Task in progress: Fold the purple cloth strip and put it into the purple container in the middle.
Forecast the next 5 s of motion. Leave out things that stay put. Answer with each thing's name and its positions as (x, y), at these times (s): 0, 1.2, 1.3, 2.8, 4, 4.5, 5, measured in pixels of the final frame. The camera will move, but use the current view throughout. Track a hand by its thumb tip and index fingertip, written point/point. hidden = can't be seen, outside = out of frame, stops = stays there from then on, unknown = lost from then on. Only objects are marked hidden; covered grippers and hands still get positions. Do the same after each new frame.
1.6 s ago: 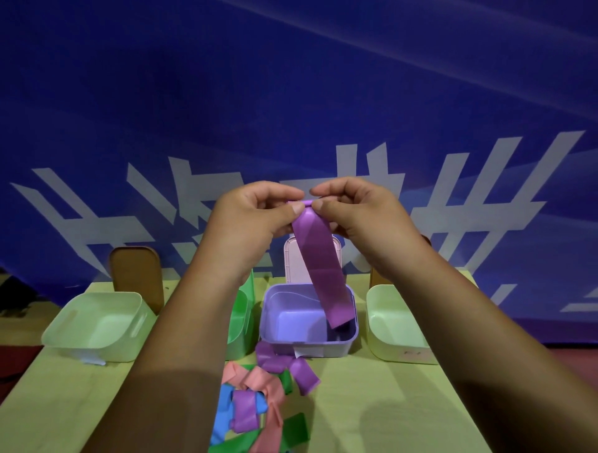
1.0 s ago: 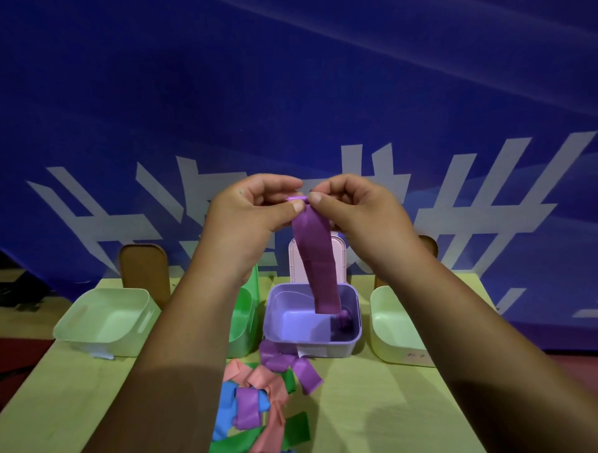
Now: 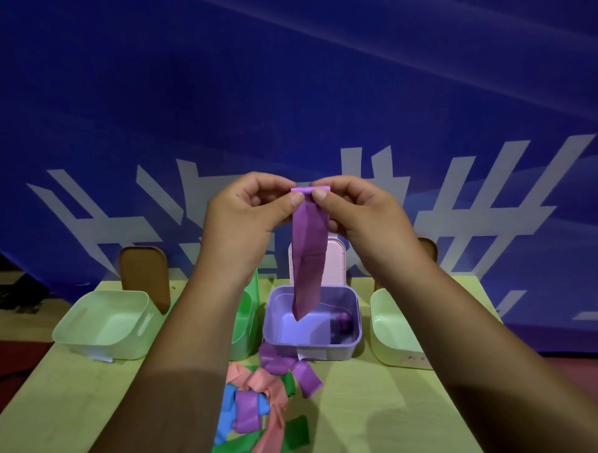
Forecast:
purple cloth strip: (309, 248) (314, 240) (316, 239) (315, 240) (315, 243) (323, 247) (322, 255)
left hand: (297, 200)/(291, 189) (300, 203)/(294, 183) (299, 202)/(293, 185) (302, 211)/(300, 197) (302, 218)/(299, 202) (306, 227)/(304, 207) (310, 221)/(309, 207)
right hand: (320, 195)/(314, 190) (319, 191)/(310, 190) (321, 192)/(312, 188) (319, 200)/(316, 195) (325, 205)/(317, 207) (329, 210)/(323, 203) (330, 219)/(326, 205)

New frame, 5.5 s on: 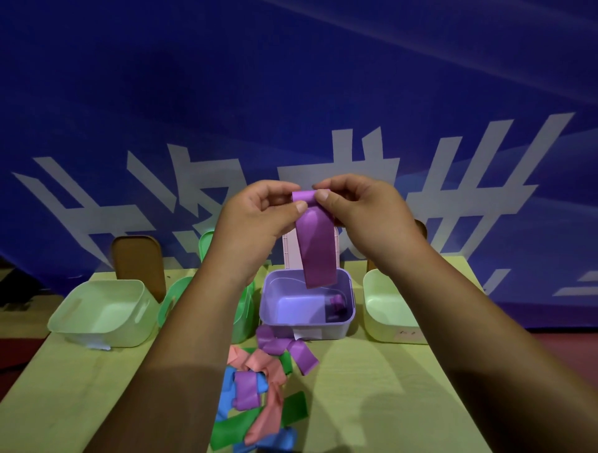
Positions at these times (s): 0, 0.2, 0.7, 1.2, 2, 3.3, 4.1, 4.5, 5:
purple cloth strip: (316, 237) (317, 234) (314, 238) (318, 238) (313, 231) (294, 223) (296, 219) (298, 218) (298, 212)
left hand: (299, 207)/(298, 191) (297, 202)/(300, 196) (294, 199)/(295, 190) (302, 198)/(302, 187) (298, 209)/(292, 193) (292, 206)/(283, 185) (281, 193)/(275, 171) (286, 193)/(280, 170) (281, 193)/(277, 177)
right hand: (321, 190)/(318, 185) (322, 193)/(318, 185) (328, 199)/(323, 185) (322, 209)/(326, 186) (320, 197)/(313, 187) (310, 189)/(310, 193) (305, 205)/(300, 207) (301, 176)/(299, 201) (300, 186)/(295, 190)

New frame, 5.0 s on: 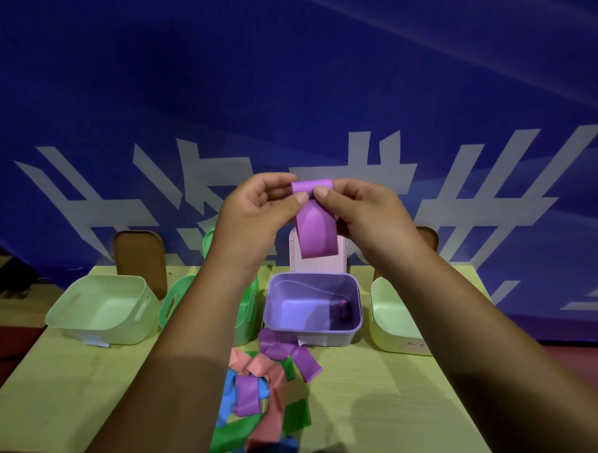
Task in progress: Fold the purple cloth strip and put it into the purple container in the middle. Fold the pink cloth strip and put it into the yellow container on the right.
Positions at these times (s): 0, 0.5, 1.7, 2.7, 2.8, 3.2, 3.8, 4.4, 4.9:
purple cloth strip: (316, 219) (318, 222) (322, 208) (319, 225) (324, 233) (331, 254) (332, 298) (336, 309) (337, 307)
left hand: (299, 198)/(294, 180) (305, 208)/(298, 182) (313, 199)/(309, 192) (320, 231)/(322, 228) (320, 238)/(321, 235) (330, 260)/(330, 256) (332, 301)/(327, 305) (323, 304)/(322, 307) (332, 298)/(323, 307)
right hand: (320, 191)/(312, 195) (326, 191)/(320, 194) (332, 203)/(330, 188) (324, 233)/(331, 229) (327, 239)/(336, 230) (332, 266)/(339, 251) (352, 294)/(348, 294) (356, 286)/(349, 290) (354, 286)/(349, 292)

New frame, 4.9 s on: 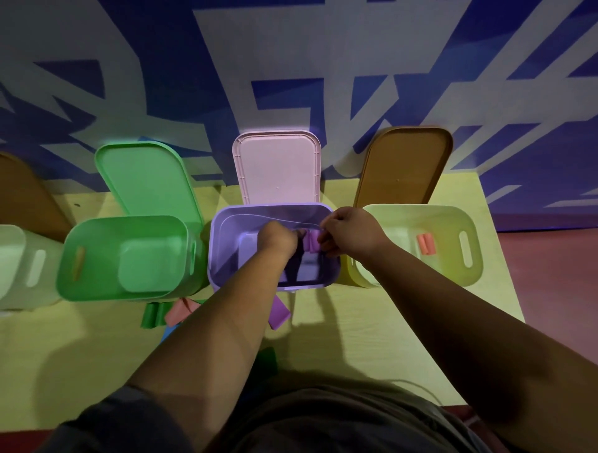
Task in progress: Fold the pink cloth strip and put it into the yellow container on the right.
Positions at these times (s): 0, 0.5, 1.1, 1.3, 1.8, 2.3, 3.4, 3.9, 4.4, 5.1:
pink cloth strip: (181, 311) (181, 311) (206, 320) (210, 319) (198, 312) (139, 271) (120, 196) (145, 211) (178, 256) (152, 236)
left hand: (302, 231)/(291, 241) (263, 246)/(268, 248) (195, 348)/(200, 350) (201, 347)/(206, 336) (181, 333)/(178, 313) (122, 276)/(96, 282) (12, 165)/(39, 182) (38, 200)/(34, 175) (68, 238)/(75, 235) (36, 189)/(103, 220)
right hand: (331, 224)/(324, 232) (291, 252)/(287, 261) (230, 332)/(229, 322) (234, 340)/(233, 322) (193, 311)/(184, 311) (106, 237)/(123, 226) (54, 157)/(98, 207) (95, 150)/(106, 211) (131, 222)/(145, 256) (81, 164)/(72, 176)

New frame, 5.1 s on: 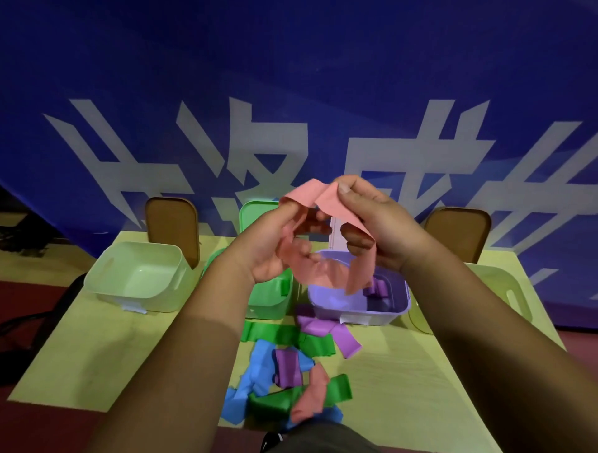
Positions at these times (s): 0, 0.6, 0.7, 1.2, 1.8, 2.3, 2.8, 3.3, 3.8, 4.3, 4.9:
pink cloth strip: (329, 235) (332, 242) (333, 242) (356, 260) (344, 235) (340, 230) (371, 242) (402, 220) (412, 238) (412, 231) (405, 237)
left hand: (306, 199)/(326, 217) (286, 229)/(298, 234) (296, 224)/(307, 234) (319, 231)/(336, 221) (333, 179)/(343, 184) (344, 164)/(350, 167) (363, 166)/(370, 169) (401, 149)/(400, 160) (405, 147)/(409, 153) (427, 171)/(386, 161) (390, 188)/(389, 180)
right hand: (342, 188)/(333, 193) (359, 202)/(348, 206) (360, 205)/(347, 211) (347, 207)/(339, 217) (361, 196)/(361, 200) (347, 200)/(340, 178) (391, 196)/(368, 188) (409, 181)/(414, 185) (440, 174)/(412, 176) (448, 176)/(418, 175) (437, 183)/(419, 190)

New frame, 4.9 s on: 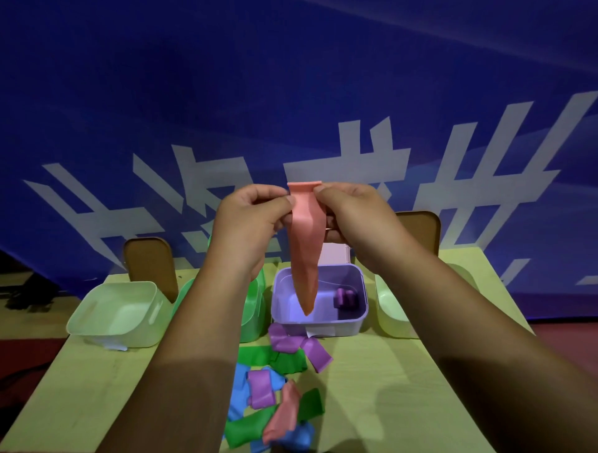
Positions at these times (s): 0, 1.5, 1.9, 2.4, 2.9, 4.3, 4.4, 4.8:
pink cloth strip: (306, 243) (310, 197) (314, 234) (318, 237) (316, 249) (310, 237) (310, 237) (314, 240)
left hand: (290, 203)/(288, 196) (293, 154)/(295, 154) (293, 167)/(296, 166) (303, 186)/(304, 182) (304, 195)/(301, 185) (301, 188)/(299, 181) (301, 187)/(296, 180) (297, 193)/(292, 185)
right hand: (320, 193)/(305, 201) (316, 153)/(307, 155) (311, 171)/(307, 169) (320, 181)/(315, 185) (322, 190)/(316, 181) (313, 188)/(313, 175) (312, 185)/(311, 179) (313, 188)/(310, 185)

